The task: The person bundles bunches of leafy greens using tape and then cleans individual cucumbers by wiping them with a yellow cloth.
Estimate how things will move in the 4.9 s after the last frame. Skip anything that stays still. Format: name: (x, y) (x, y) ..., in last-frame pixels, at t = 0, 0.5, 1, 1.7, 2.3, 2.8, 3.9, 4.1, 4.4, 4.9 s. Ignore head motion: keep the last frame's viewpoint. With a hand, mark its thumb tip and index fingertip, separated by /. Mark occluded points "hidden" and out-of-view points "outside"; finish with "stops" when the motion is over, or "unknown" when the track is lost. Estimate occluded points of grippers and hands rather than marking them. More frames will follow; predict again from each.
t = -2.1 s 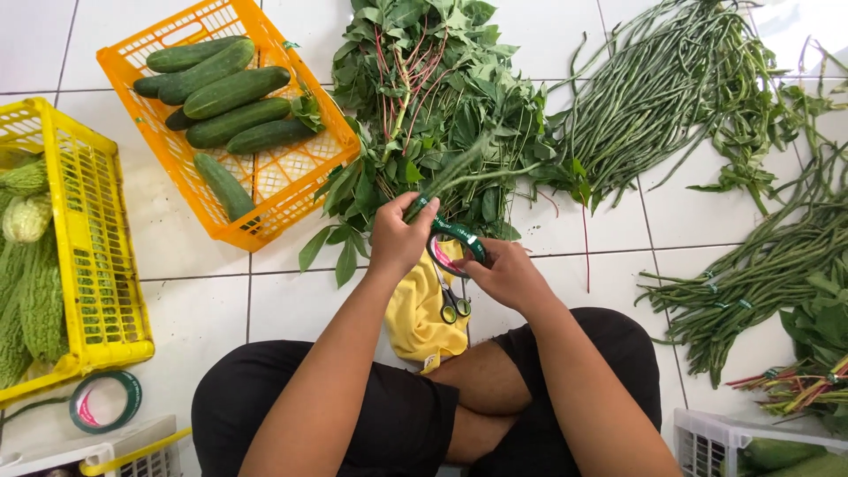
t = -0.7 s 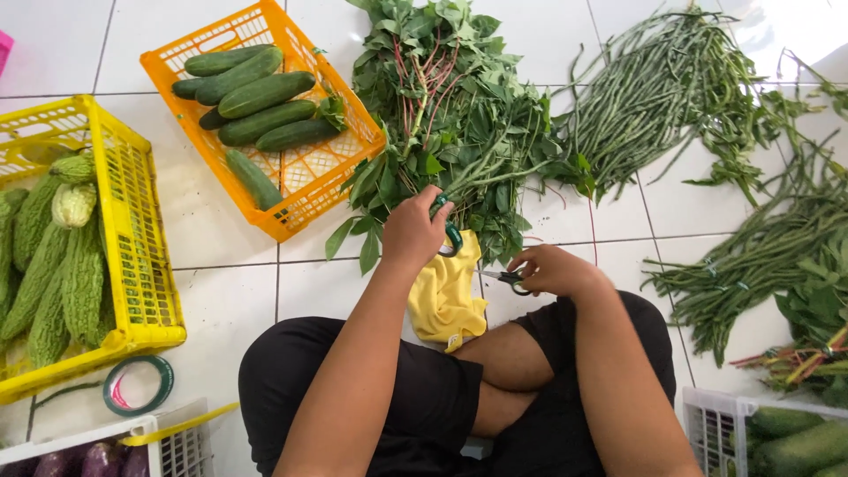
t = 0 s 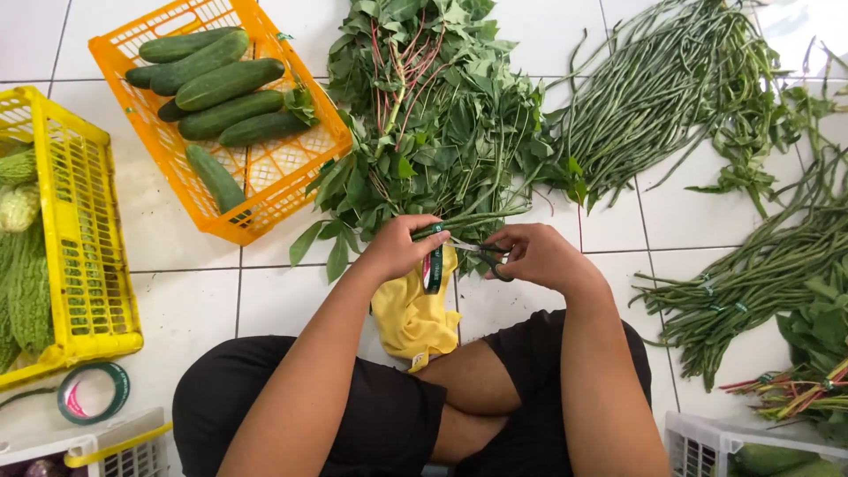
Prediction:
small bunch of long beans: (464, 221) (472, 227) (471, 226) (448, 185) (431, 174) (415, 164) (425, 170) (426, 174) (437, 188) (438, 199)
green tape roll: (432, 269) (436, 274) (437, 277) (431, 260) (422, 246) (416, 240) (416, 265) (415, 264) (416, 277) (419, 286)
black and green scissors: (482, 252) (487, 253) (483, 251) (483, 273) (434, 288) (448, 309) (445, 316) stops
left hand: (439, 237)/(442, 227) (445, 243)/(449, 237) (450, 239)/(451, 238) (433, 212)/(434, 219) (420, 204)/(425, 200) (405, 196)/(410, 194) (417, 207)/(419, 205) (418, 208)/(419, 206) (425, 216)/(422, 215) (417, 224)/(416, 221)
right hand: (498, 273)/(488, 246) (503, 270)/(492, 245) (496, 266)/(485, 243) (485, 285)/(483, 265) (436, 310)/(444, 290) (460, 314)/(465, 301) (426, 257)/(431, 251) (427, 254)/(431, 252) (432, 258)/(436, 254) (439, 275)/(436, 257)

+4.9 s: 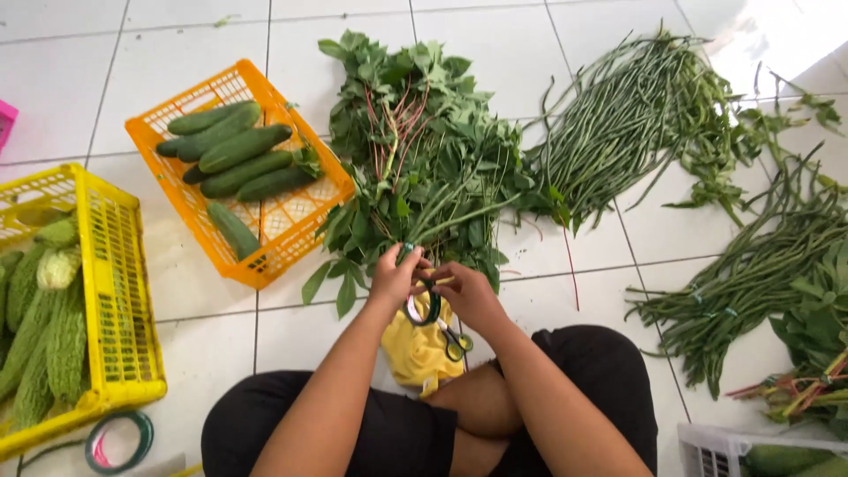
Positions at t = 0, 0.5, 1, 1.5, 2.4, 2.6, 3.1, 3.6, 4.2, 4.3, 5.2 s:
small bunch of long beans: (432, 225) (437, 226) (429, 231) (426, 237) (427, 239) (436, 249) (603, 243) (738, 282) (763, 265) (756, 262) hidden
green tape roll: (423, 305) (425, 307) (426, 325) (431, 328) (421, 331) (441, 332) stops
left hand: (416, 249)/(415, 247) (423, 255)/(401, 251) (417, 261)/(403, 256) (407, 276)/(396, 267) (408, 266)/(428, 271) (419, 278)/(433, 275) (493, 328)/(494, 307) (503, 344)/(508, 336) (470, 335)/(490, 331) (468, 336)/(489, 334) (441, 306)/(452, 301)
right hand: (439, 292)/(435, 276) (445, 288)/(443, 292) (440, 301)/(440, 297) (447, 304)/(442, 298) (449, 307)/(447, 290) (461, 273)/(453, 269) (567, 234)/(574, 208) (735, 250)/(730, 248) (734, 254)/(772, 250) (703, 269)/(728, 266) (572, 264)/(561, 251)

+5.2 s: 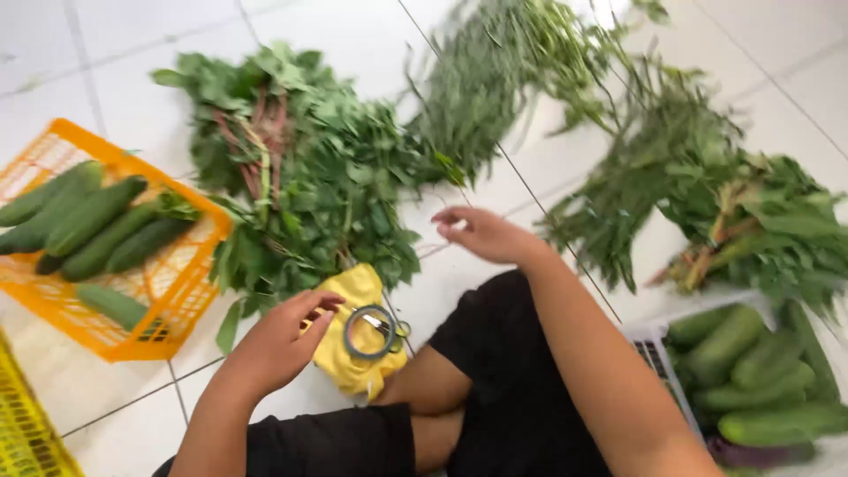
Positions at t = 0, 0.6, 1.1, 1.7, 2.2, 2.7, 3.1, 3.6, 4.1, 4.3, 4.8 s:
green tape roll: (368, 333) (368, 333) (368, 333) (368, 333) (368, 333) (368, 333) (368, 333) (368, 333) (354, 335) (354, 318) (414, 275)
green cucumber: (117, 309) (117, 309) (74, 310) (122, 300) (133, 291) (137, 288) (87, 253) (110, 311) (236, 309) (247, 308) (270, 311)
left hand: (327, 319)/(341, 309) (59, 308)/(60, 303) (128, 292)/(113, 295) (134, 289)/(126, 293) (137, 302)/(122, 289) (157, 285)/(131, 275) (90, 246)/(55, 259) (59, 291)/(94, 294) (200, 283)/(235, 286) (224, 280)/(244, 288) (265, 280)/(272, 294)
right hand: (445, 230)/(436, 220) (383, 309)/(385, 304) (381, 313)/(383, 308) (368, 306)/(368, 306) (368, 309)/(369, 309) (361, 305)/(362, 294) (356, 313)/(352, 295) (363, 333)/(362, 307) (364, 319)/(354, 283) (367, 310)/(356, 271) (429, 271)/(423, 238)

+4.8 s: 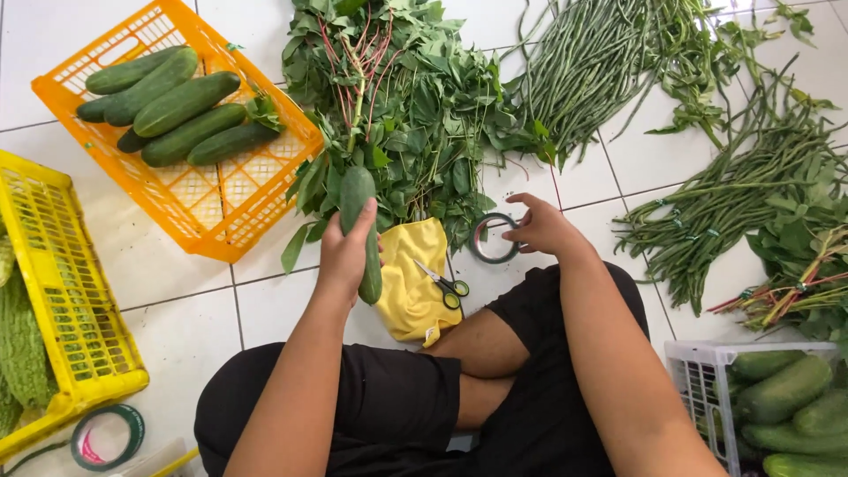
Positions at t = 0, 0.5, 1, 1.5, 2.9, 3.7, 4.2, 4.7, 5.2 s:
green tape roll: (494, 237) (488, 240) (473, 222) (466, 221) (530, 207) (522, 211) (517, 218) stops
green cucumber: (360, 232) (383, 240) (388, 238) (388, 233) (382, 240) (397, 244) (373, 220) (367, 213) (418, 287)
yellow cloth: (416, 281) (416, 281) (416, 281) (416, 281) (416, 281) (416, 281) (416, 281) (431, 258) (418, 216)
left hand: (372, 199)/(366, 216) (409, 226)/(390, 232) (415, 235)/(394, 229) (417, 232)/(394, 226) (408, 231)/(386, 225) (429, 243)/(399, 229) (404, 214)/(382, 213) (345, 189)/(384, 208) (415, 233)/(444, 268)
right hand: (510, 237)/(510, 203) (506, 225)/(503, 218) (494, 210)/(493, 207) (491, 195)/(490, 196) (568, 203)/(570, 199) (541, 211)/(565, 198) (429, 291)/(428, 260) (443, 234)/(440, 231) (424, 233)/(435, 245)

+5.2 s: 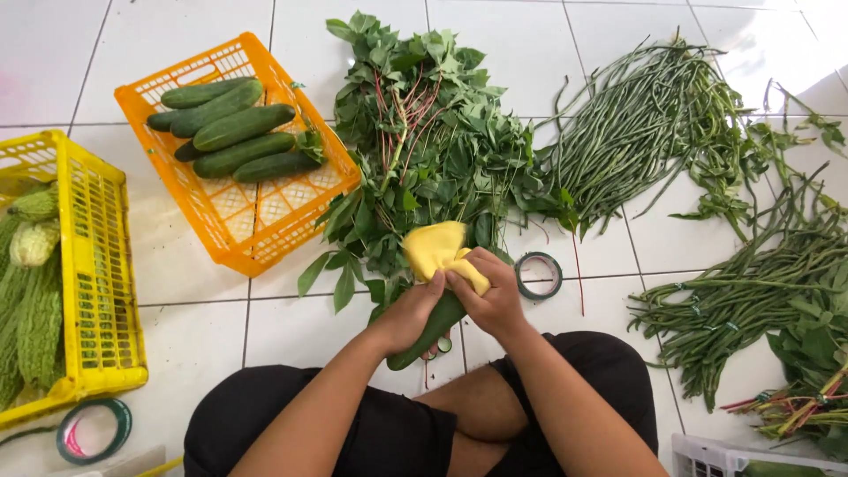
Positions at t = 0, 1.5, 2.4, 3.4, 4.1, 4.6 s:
green cucumber: (431, 325) hidden (436, 280) (451, 317) stops
yellow cloth: (441, 256) (456, 248) (450, 344) (472, 277) (432, 235) (477, 261)
left hand: (436, 271)/(457, 310) (424, 261)/(439, 267) (471, 309)/(450, 277) (461, 292)/(462, 308) (392, 263)/(426, 256) (451, 299)/(465, 281)
right hand: (444, 273)/(453, 286) (419, 300)/(411, 268) (473, 264)/(455, 262) (496, 243)/(492, 266) (408, 334)/(399, 266) (470, 256)/(480, 219)

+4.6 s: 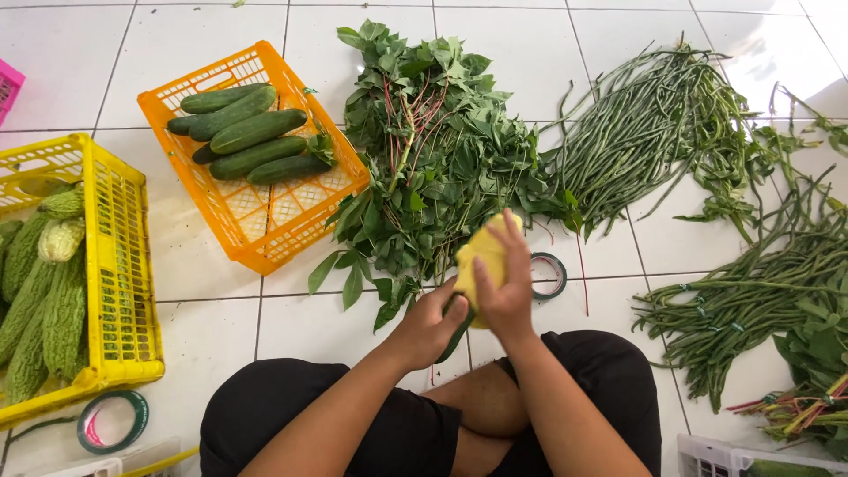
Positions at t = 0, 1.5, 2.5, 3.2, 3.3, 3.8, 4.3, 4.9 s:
green cucumber: (457, 322) (473, 307) (412, 264) (463, 315) (461, 316) (432, 353) hidden hidden
yellow cloth: (485, 258) (509, 275) (472, 301) (464, 275) (468, 274) (448, 250) (454, 254) (422, 288)
left hand: (460, 298)/(474, 282) (461, 271)/(475, 285) (428, 245)/(422, 247) (484, 354)/(475, 305) (479, 357)/(466, 311) (441, 271)/(453, 259) (461, 283)/(475, 286) (434, 258)/(442, 263)
right hand: (478, 257)/(487, 221) (505, 247)/(512, 236) (497, 254)/(470, 265) (476, 270)/(482, 281) (465, 279)/(483, 288) (453, 315)/(448, 250) (457, 314)/(453, 245) (434, 322)/(439, 261)

